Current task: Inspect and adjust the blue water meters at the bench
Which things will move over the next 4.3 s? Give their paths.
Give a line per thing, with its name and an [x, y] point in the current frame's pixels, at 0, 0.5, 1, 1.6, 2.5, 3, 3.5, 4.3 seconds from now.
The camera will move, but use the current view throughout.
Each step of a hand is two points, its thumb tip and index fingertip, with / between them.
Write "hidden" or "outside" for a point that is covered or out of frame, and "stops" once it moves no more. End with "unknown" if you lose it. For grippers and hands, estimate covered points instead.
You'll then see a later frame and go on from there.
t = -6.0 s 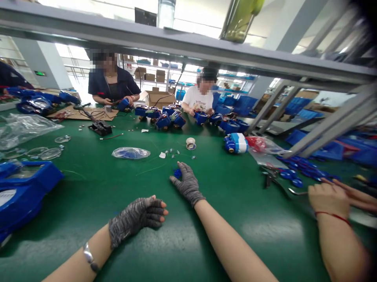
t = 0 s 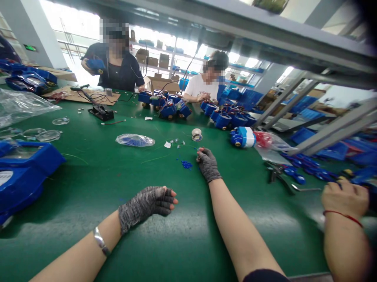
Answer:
thin green seal wire: hidden hidden hidden hidden [150, 166] [146, 154] [151, 155] [172, 197]
small clear plastic seal: hidden hidden [198, 147] [212, 153] hidden hidden hidden hidden
left hand: [165, 189]/[174, 195] [165, 188]/[173, 193] [165, 187]/[173, 193] [166, 187]/[172, 190] [143, 171]/[143, 168] [145, 171]/[144, 166] [144, 169]/[145, 165] [166, 194]/[167, 189]
right hand: [199, 153]/[200, 150] [196, 152]/[195, 146] [197, 153]/[198, 148] [207, 153]/[207, 153] [172, 146]/[172, 146] [184, 154]/[185, 154] [177, 158]/[181, 157] [182, 200]/[178, 213]

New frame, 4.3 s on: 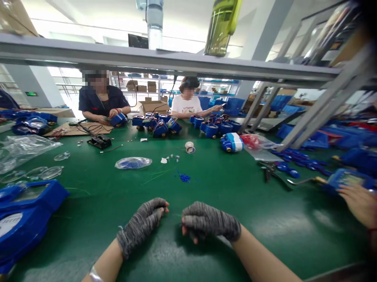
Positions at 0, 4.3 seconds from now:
right hand: [182, 215]/[181, 230] [188, 240]/[176, 226]

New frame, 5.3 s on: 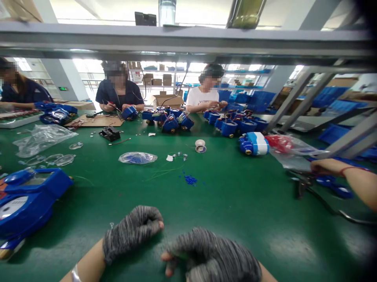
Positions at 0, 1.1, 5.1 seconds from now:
thin green seal wire: [167, 231] [173, 226] hidden
left hand: [163, 225]/[160, 229] [166, 235]/[164, 236] unknown
right hand: outside/[164, 253] [185, 258]/[173, 205] [245, 222]/[234, 222]

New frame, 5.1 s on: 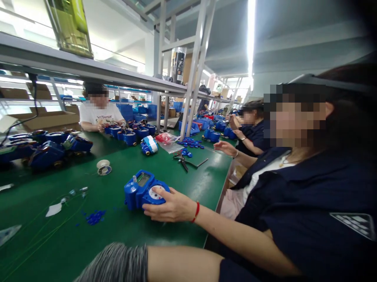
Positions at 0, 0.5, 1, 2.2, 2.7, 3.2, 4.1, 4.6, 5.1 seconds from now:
blue water meter: [146, 193] [142, 194] [141, 212] hidden hidden hidden outside outside outside
right hand: [146, 219]/[139, 228] [118, 201]/[115, 194] [151, 204]/[143, 191] [114, 218]/[116, 215] [114, 223]/[116, 220] [118, 220]/[117, 218] outside [65, 280]/[70, 281] outside

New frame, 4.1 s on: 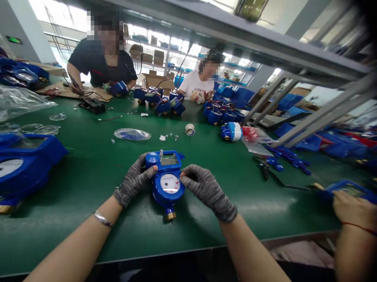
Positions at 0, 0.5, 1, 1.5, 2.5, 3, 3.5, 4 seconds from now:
small blue plastic plug: hidden hidden hidden hidden [194, 193] [218, 228] [239, 238] [233, 237]
left hand: [158, 165]/[157, 154] [158, 165]/[156, 154] [158, 164]/[156, 154] [156, 165]/[154, 155] [188, 198]/[194, 193] [211, 230]/[215, 229] [237, 242]/[239, 234] [233, 238]/[228, 229]
right hand: [183, 176]/[182, 176] [182, 171]/[182, 173] [181, 183]/[179, 177] [192, 160]/[190, 158] [196, 196]/[196, 192] [223, 235]/[227, 228] [242, 248]/[246, 238] [277, 248]/[262, 240]

